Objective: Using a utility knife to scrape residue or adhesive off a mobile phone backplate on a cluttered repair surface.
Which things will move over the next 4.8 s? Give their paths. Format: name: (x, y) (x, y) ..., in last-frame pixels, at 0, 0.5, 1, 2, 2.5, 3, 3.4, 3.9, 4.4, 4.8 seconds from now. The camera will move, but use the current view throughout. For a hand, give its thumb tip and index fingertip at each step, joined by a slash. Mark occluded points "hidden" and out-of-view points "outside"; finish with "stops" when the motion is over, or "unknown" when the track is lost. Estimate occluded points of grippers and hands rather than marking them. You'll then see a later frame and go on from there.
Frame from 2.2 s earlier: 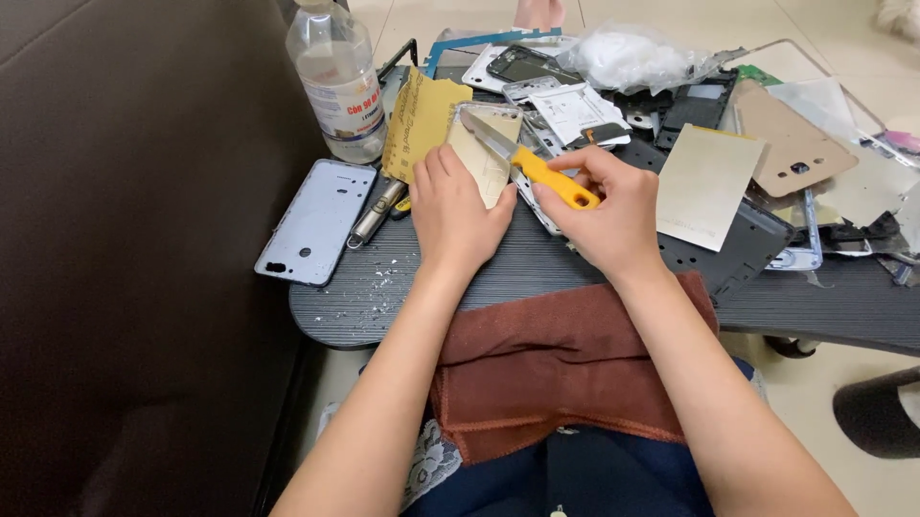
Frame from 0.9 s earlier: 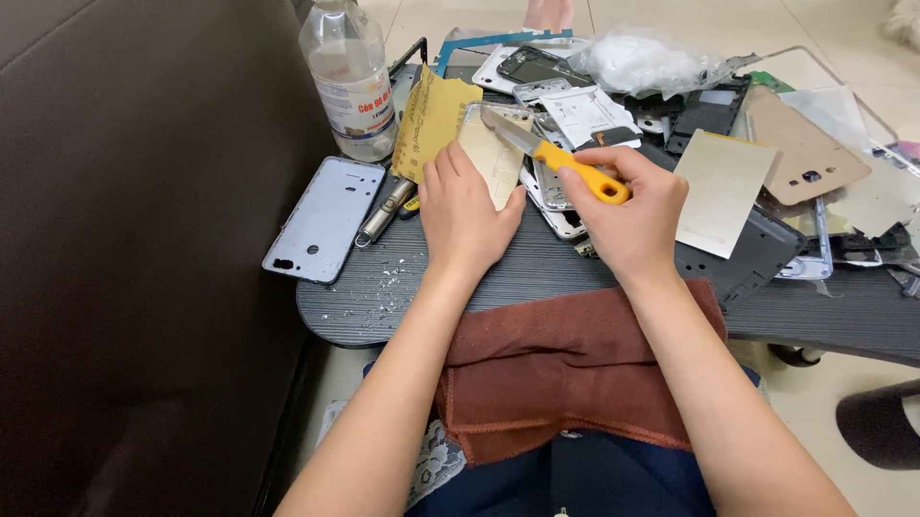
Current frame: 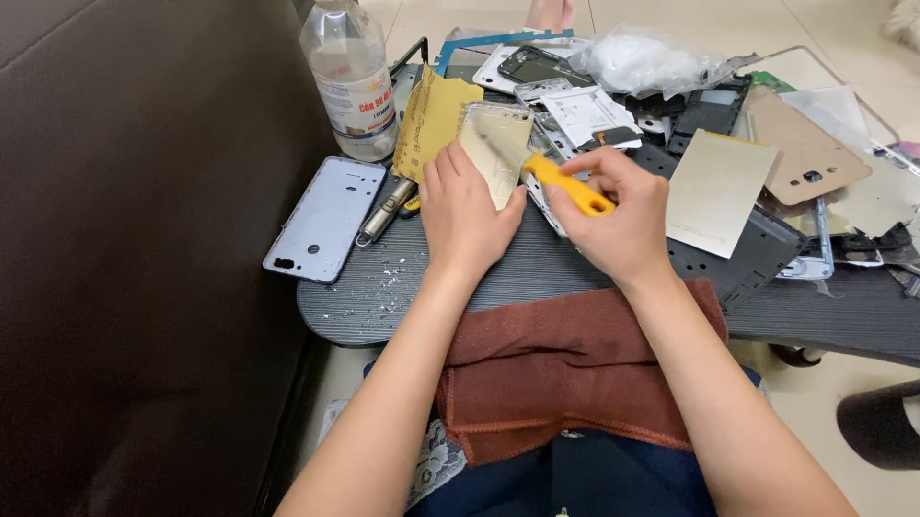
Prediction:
right hand: (555, 187)/(562, 170) (552, 187)/(560, 170) (569, 176)/(577, 155) (564, 176)/(571, 153) (555, 184)/(563, 162) (557, 186)/(564, 162) (562, 182)/(568, 160) (559, 184)/(562, 165) (557, 189)/(557, 171) (562, 180)/(564, 163)

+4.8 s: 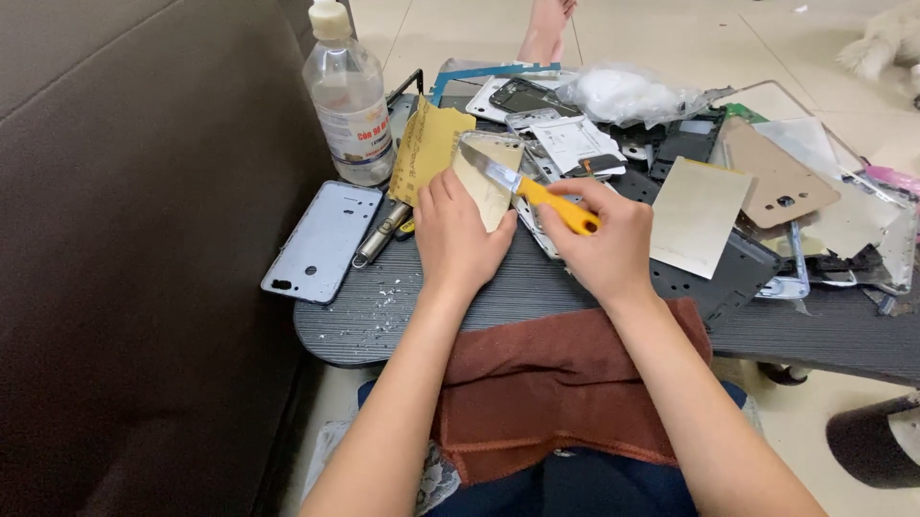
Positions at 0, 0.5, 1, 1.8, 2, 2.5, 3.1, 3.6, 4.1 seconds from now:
yellow-handled knife: (529, 190) (530, 190) (531, 189) (528, 187) (526, 187) (515, 199) (527, 213) stops
right hand: (548, 202)/(550, 186) (546, 204)/(551, 189) (551, 204)/(556, 187) (546, 212)/(555, 185) (542, 217)/(552, 191) (527, 222)/(513, 206) (520, 224)/(519, 221) (520, 222)/(518, 223) (515, 231)/(516, 233)

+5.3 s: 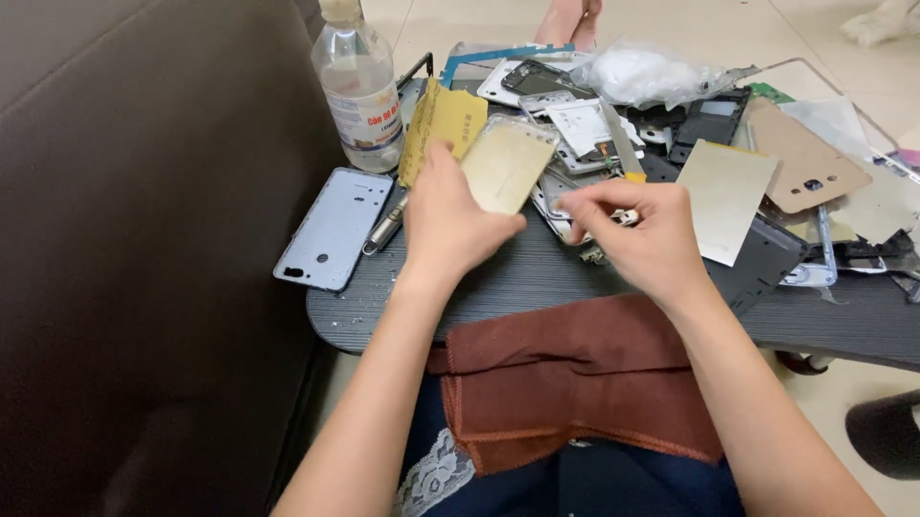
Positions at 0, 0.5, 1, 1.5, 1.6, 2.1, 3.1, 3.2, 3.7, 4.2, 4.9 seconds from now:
pale gold phone backplate: (500, 172) (503, 241) (507, 231) (528, 233) (521, 229) (544, 203) (531, 202) stops
plastic bag of white cotton: (643, 76) (643, 76) (643, 76) (643, 76) (643, 76) (643, 76) (643, 76) (643, 76) (643, 76) (643, 76) (629, 55)
left hand: (512, 220)/(449, 145) (455, 305)/(473, 194) (448, 288)/(460, 181) (496, 255)/(506, 183) (524, 252)/(540, 192) (523, 225)/(529, 193) (536, 239)/(527, 213) (537, 237)/(523, 214) (538, 202)/(530, 182) stops
right hand: (565, 197)/(561, 216) (553, 219)/(559, 188) (576, 210)/(581, 176) (594, 212)/(600, 179) (610, 208)/(619, 176) (634, 193)/(647, 173) (607, 207)/(618, 175) (611, 206)/(616, 178) (596, 155)/(622, 130) (628, 111)/(658, 88) (623, 125)/(643, 98)

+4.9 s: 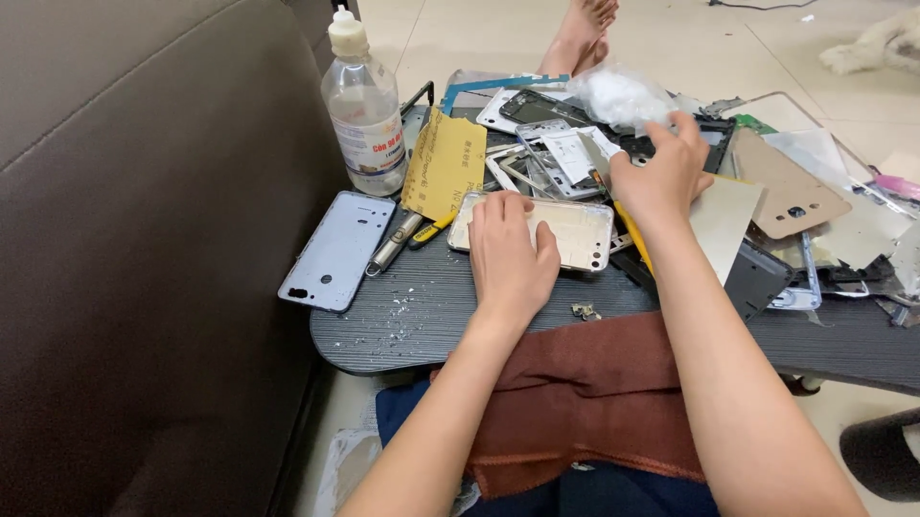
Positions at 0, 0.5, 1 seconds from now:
plastic bag of white cotton: (628, 101) (615, 96) (535, 147)
left hand: (542, 231)/(533, 213) (539, 233)/(532, 214) (526, 199)/(518, 195)
right hand: (623, 158)/(642, 133) (612, 159)/(624, 140) (556, 206)/(557, 183)

